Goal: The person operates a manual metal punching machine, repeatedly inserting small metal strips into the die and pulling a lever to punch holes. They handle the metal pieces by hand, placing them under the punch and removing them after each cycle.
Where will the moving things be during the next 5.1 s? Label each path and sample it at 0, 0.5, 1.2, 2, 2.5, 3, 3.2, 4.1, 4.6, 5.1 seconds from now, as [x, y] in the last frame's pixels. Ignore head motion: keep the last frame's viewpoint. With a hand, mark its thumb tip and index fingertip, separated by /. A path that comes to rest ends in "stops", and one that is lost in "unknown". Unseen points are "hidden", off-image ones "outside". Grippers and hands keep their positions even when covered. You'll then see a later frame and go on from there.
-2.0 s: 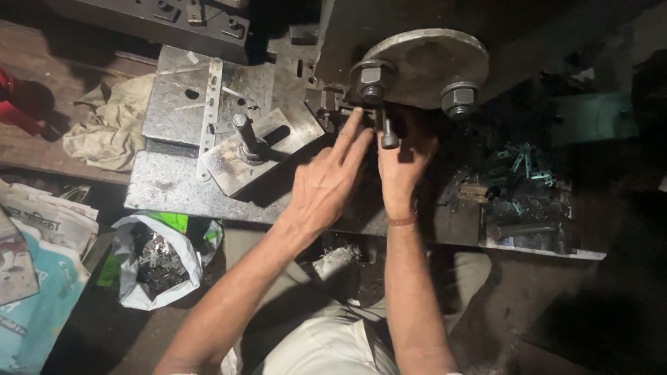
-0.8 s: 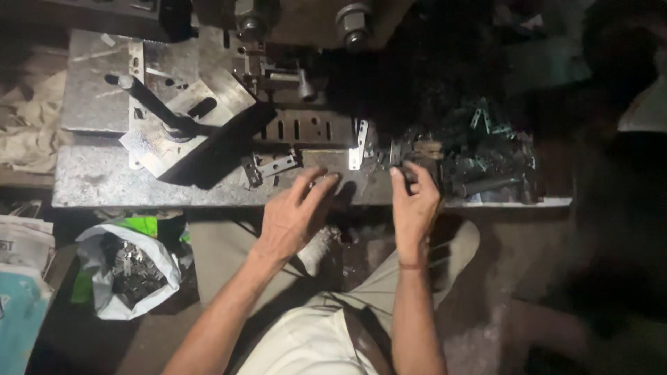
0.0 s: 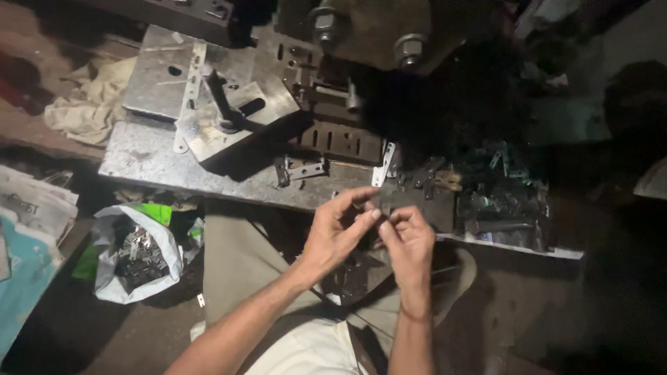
perforated metal strip: [377, 211] [360, 216] [376, 117] [371, 113] [357, 116] [335, 92] [335, 87] [329, 86] [334, 94] [334, 84]
left hand: [376, 214]/[376, 191] [354, 212]/[351, 206] [269, 160]/[262, 150] [269, 153]/[263, 145] [268, 152]/[264, 144] [272, 153]/[267, 146] [282, 154]/[277, 144] [319, 146]/[331, 101] [315, 144]/[328, 104] [337, 225]/[348, 203]
right hand: [382, 223]/[388, 219] [362, 230]/[366, 217] [376, 137]/[383, 120] [382, 127]/[383, 123] [378, 135]/[373, 131] [366, 105]/[371, 100] [369, 109]/[383, 90] [354, 100]/[357, 91] [414, 175]/[429, 159] [379, 180]/[392, 180]

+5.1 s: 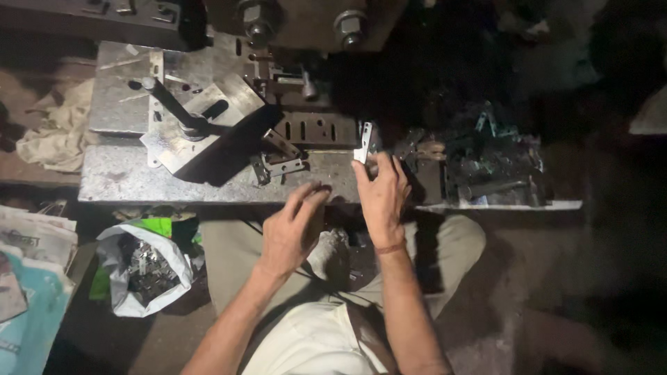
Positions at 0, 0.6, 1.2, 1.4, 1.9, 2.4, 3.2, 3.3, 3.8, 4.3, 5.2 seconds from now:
perforated metal strip: [374, 152] [380, 169] [334, 200] [330, 205] [358, 152] [341, 95] [335, 87] [342, 80] [333, 121] [324, 122] [309, 72]
left hand: [319, 216]/[324, 193] [337, 210]/[332, 185] [331, 200]/[333, 181] [330, 206]/[333, 189] [236, 165]/[226, 154] [239, 168]/[231, 159] [230, 165]/[220, 155] [233, 170]/[222, 160] [238, 86]/[237, 40] [260, 182]/[271, 159] [285, 136]/[288, 91]
right hand: [357, 164]/[370, 161] [382, 186]/[386, 189] [342, 221]/[345, 211] [340, 225]/[344, 215] [356, 174]/[366, 149] [337, 103]/[340, 102] [335, 99]/[333, 92] [345, 109]/[351, 91] [361, 131]/[358, 122] [343, 131]/[354, 122] [347, 82]/[356, 72]

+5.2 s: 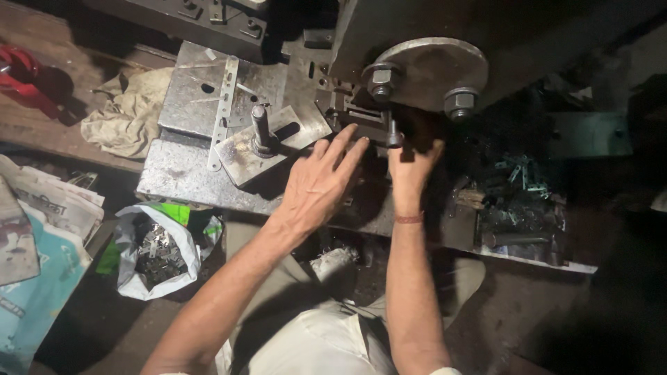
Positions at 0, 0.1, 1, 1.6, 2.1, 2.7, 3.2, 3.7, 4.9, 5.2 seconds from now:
perforated metal strip: hidden hidden hidden hidden [432, 204] [413, 267] [387, 253] [410, 137] [367, 113] [389, 160]
left hand: [345, 174]/[360, 137] [345, 173]/[361, 137] [349, 163]/[355, 125] [354, 232]/[385, 195] [367, 289]/[382, 261] [406, 249]/[406, 238] [386, 256]/[387, 246] [299, 193]/[291, 179] [293, 188]/[287, 176] [295, 189]/[290, 176]
right hand: [400, 129]/[412, 123] [395, 128]/[405, 118] [400, 146]/[406, 137] [439, 224]/[447, 214] [415, 214]/[421, 217] [403, 268]/[422, 252] [384, 267]/[391, 260] [409, 152]/[415, 146] [391, 136]/[395, 149] [402, 170]/[398, 157]

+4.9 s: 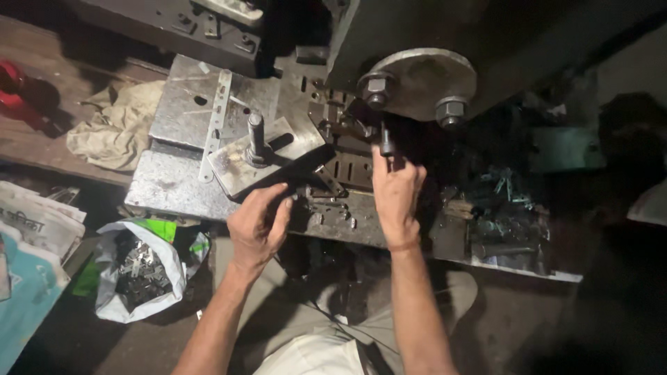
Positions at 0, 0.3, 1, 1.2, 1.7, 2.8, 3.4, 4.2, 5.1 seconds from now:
perforated metal strip: [360, 129] [380, 172] [361, 130] [361, 130] [363, 136] stops
perforated metal strip: hidden hidden hidden hidden hidden hidden hidden [446, 184] [404, 214]
left hand: [288, 200]/[283, 187] [290, 200]/[285, 188] [347, 205]/[352, 176] [356, 204]/[365, 171] [359, 199]/[369, 161] [325, 244]/[332, 225] [310, 283]/[316, 263] [314, 268]/[317, 245] [348, 242]/[339, 196]
right hand: [380, 151]/[384, 163] [391, 182]/[387, 170] [393, 148]/[399, 136] [397, 148]/[406, 136] [389, 150]/[408, 146] [442, 233]/[452, 224] [416, 210]/[430, 200] [459, 196]/[456, 197] [418, 229]/[416, 227]

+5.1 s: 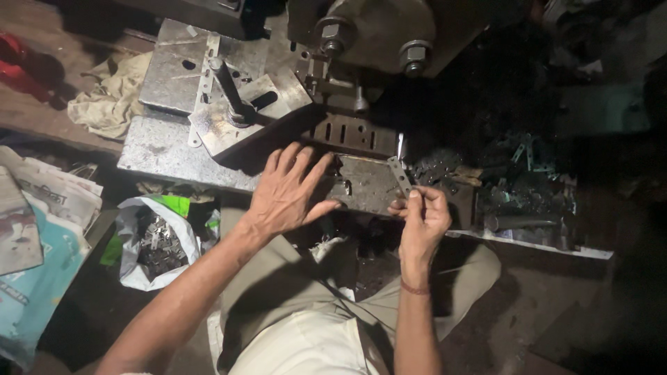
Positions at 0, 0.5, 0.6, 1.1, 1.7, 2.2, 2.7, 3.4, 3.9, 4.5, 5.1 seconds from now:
perforated metal strip: hidden hidden hidden hidden [321, 183] [293, 159] [213, 217] hidden hidden hidden hidden
perforated metal strip: [400, 176] [402, 177] [402, 177] [403, 177] [404, 176] [403, 179] [406, 178] [406, 172] [400, 179] [368, 207] [368, 106]
punched metal bracket: hidden hidden hidden [330, 184] [320, 187] [294, 162] [230, 227] hidden hidden hidden hidden
dark metal bracket: [288, 161] [288, 161] [288, 161] [288, 161] [288, 161] [286, 148] [195, 200] hidden hidden hidden hidden
left hand: [337, 203]/[326, 154] [336, 209]/[341, 169] [334, 212]/[342, 174] [315, 204]/[335, 188] [310, 203]/[328, 189] [293, 172]/[295, 153] [199, 208]/[206, 199] [97, 249]/[91, 251] [197, 247]/[198, 236] [365, 200]/[369, 191] [306, 171]/[298, 150]
right hand: [415, 191]/[414, 190] [415, 193]/[416, 190] [416, 193]/[417, 190] [417, 193]/[418, 190] [418, 192]/[420, 190] [419, 192]/[422, 188] [420, 189]/[423, 187] [422, 190]/[423, 189] [416, 194]/[418, 192] [378, 223]/[379, 209] [377, 126]/[379, 132]

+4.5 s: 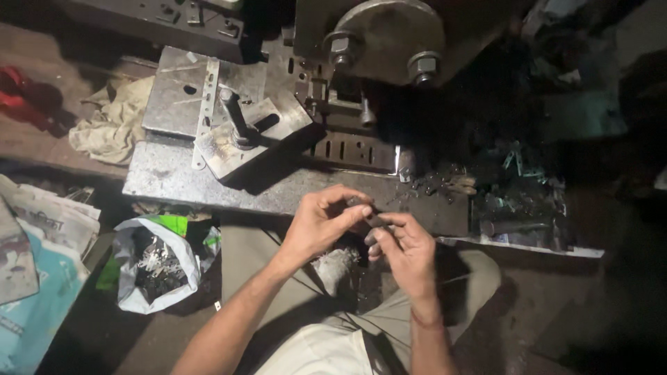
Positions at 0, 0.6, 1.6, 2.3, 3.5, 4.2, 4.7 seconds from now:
perforated metal strip: [370, 217] [367, 118] [372, 154] [351, 106] [338, 105] stops
left hand: [367, 210]/[370, 200] [308, 183]/[300, 164] [336, 181]/[360, 155] [325, 166]/[349, 126] [346, 202]/[354, 185] [338, 206]/[345, 180] [368, 218]/[361, 188]
right hand: [379, 231]/[380, 217] [376, 136]/[378, 142] [381, 170]/[388, 161] [377, 113]/[383, 109] [432, 211]/[442, 200] [424, 204]/[440, 189] [449, 202]/[447, 196]

